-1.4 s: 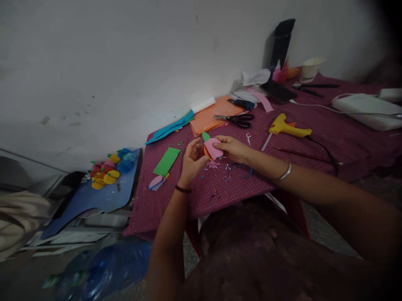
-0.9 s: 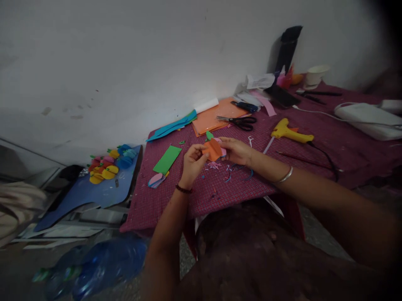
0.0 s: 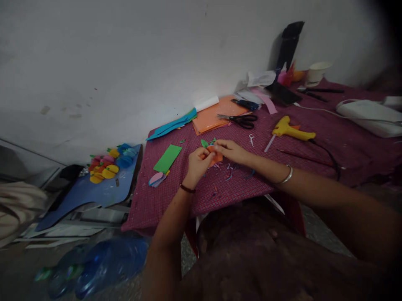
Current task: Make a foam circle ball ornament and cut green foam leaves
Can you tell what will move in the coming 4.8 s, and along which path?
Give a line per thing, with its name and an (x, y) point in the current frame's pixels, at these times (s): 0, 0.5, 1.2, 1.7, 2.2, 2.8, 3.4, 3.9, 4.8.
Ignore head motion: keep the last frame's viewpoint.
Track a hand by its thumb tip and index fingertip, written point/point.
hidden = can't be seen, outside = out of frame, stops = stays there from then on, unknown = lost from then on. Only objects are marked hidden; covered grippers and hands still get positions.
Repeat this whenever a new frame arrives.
multicolored foam ball ornament with green leaf: (215, 153) (213, 147) (211, 145) (212, 149) (212, 146) (209, 149) (212, 149) (213, 148) (214, 144)
left hand: (214, 152)/(209, 157) (213, 151)/(208, 161) (200, 150)/(202, 158) (201, 147)/(205, 155) (205, 148)/(209, 147) (205, 152)/(203, 160) (208, 152)/(212, 152) (206, 152)/(207, 152) (209, 148)/(208, 155)
right hand: (212, 148)/(218, 153) (213, 144)/(217, 147) (217, 144)/(219, 141) (219, 146)/(221, 142) (216, 142)/(218, 141) (213, 145)/(214, 149) (216, 148)/(216, 150) (216, 146)/(217, 148) (215, 144)/(219, 144)

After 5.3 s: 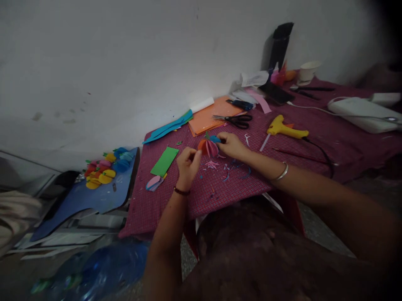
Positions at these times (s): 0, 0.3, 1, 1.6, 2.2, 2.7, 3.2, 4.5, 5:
multicolored foam ball ornament with green leaf: (209, 146) (208, 147) (208, 146) (208, 145) (207, 146) (206, 147) (206, 148) (199, 144) (204, 150)
left hand: (200, 151)/(198, 158) (202, 150)/(201, 156) (209, 155)/(202, 156) (209, 156)/(202, 154) (205, 152)/(200, 151) (200, 149)/(195, 148) (198, 151)/(200, 152) (196, 148)/(194, 154) (203, 152)/(198, 153)
right hand: (214, 144)/(219, 146) (215, 146)/(218, 147) (213, 146)/(217, 147) (213, 146)/(218, 146) (211, 146)/(215, 145) (211, 148)/(216, 146) (209, 149)/(214, 148) (210, 153)/(216, 156) (210, 149)/(208, 150)

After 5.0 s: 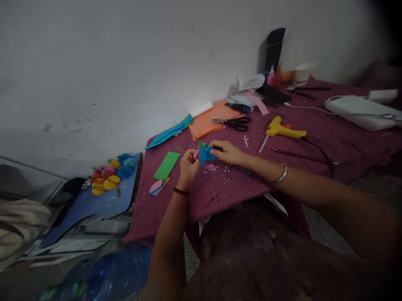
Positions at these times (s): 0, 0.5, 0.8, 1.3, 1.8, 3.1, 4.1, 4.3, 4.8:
left hand: (203, 156)/(199, 157) (202, 156)/(198, 160) (201, 157)/(200, 159) (205, 162)/(203, 166) (207, 160)/(204, 166) (201, 155)/(197, 158) (198, 153)/(196, 152) (198, 153)/(197, 147) (195, 153)/(192, 155)
right hand: (210, 153)/(208, 153) (209, 155)/(208, 156) (211, 155)/(209, 157) (212, 159)/(215, 161) (212, 160)/(216, 161) (210, 153)/(213, 154) (208, 147)/(215, 150) (211, 143)/(217, 148) (209, 148)/(209, 140)

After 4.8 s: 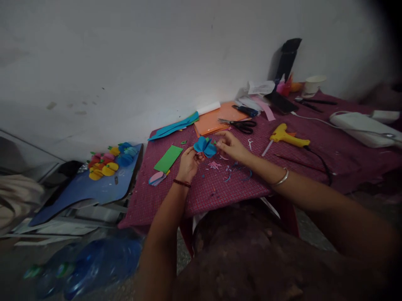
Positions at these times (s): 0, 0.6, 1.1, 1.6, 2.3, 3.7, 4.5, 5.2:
multicolored foam ball ornament with green leaf: (205, 148) (207, 148) (208, 149) (212, 150) (213, 160) (215, 155) (213, 152) (207, 147)
left hand: (200, 149)/(197, 150) (202, 150)/(200, 149) (202, 150)/(201, 148) (206, 151)/(206, 151) (212, 159)/(211, 159) (214, 155)/(212, 155) (216, 158)/(209, 153) (208, 152)/(206, 149)
right hand: (215, 144)/(215, 137) (213, 145)/(215, 138) (214, 148)/(214, 140) (216, 147)/(217, 149) (217, 157)/(215, 158) (214, 149)/(217, 151) (214, 158)/(212, 147) (215, 142)/(217, 147)

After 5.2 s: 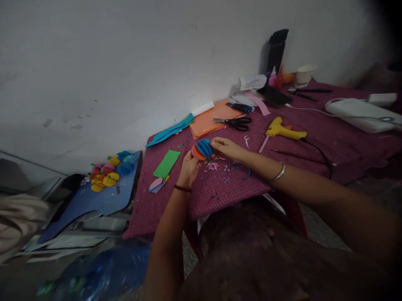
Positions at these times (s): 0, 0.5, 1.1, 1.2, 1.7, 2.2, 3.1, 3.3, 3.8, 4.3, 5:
multicolored foam ball ornament with green leaf: (202, 150) (203, 151) (208, 155) (208, 155) (210, 160) (204, 154) (208, 154) (209, 156) (209, 159) (203, 154) (203, 153)
left hand: (204, 154)/(201, 151) (205, 154)/(203, 152) (207, 161)/(206, 163) (206, 161)/(208, 161) (208, 159)/(209, 163) (200, 152)/(197, 156) (204, 155)/(203, 158) (205, 156)/(206, 160) (211, 158)/(206, 157) (201, 154)/(199, 153) (202, 153)/(200, 154)
right hand: (209, 144)/(212, 148) (208, 147)/(211, 150) (212, 153)/(212, 153) (212, 153)/(211, 153) (212, 159)/(212, 160) (211, 148)/(209, 141) (211, 154)/(209, 154) (211, 156)/(210, 156) (209, 161)/(213, 161) (211, 148)/(208, 140) (207, 154)/(206, 153)

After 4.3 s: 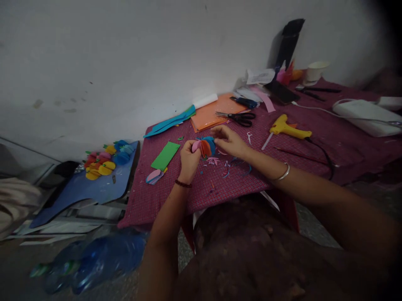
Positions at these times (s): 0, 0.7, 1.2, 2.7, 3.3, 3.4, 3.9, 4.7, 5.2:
left hand: (202, 147)/(200, 146) (204, 146)/(202, 147) (204, 146)/(201, 148) (202, 147)/(200, 147) (207, 150)/(210, 149) (207, 150)/(211, 148) (207, 149)/(206, 152) (205, 148)/(200, 140) (203, 148)/(200, 149)
right hand: (214, 141)/(211, 133) (209, 147)/(208, 147) (208, 152)/(208, 143) (208, 158)/(210, 150) (212, 146)/(212, 147) (212, 145)/(212, 147) (212, 149)/(211, 149) (213, 142)/(206, 138) (219, 143)/(209, 146)

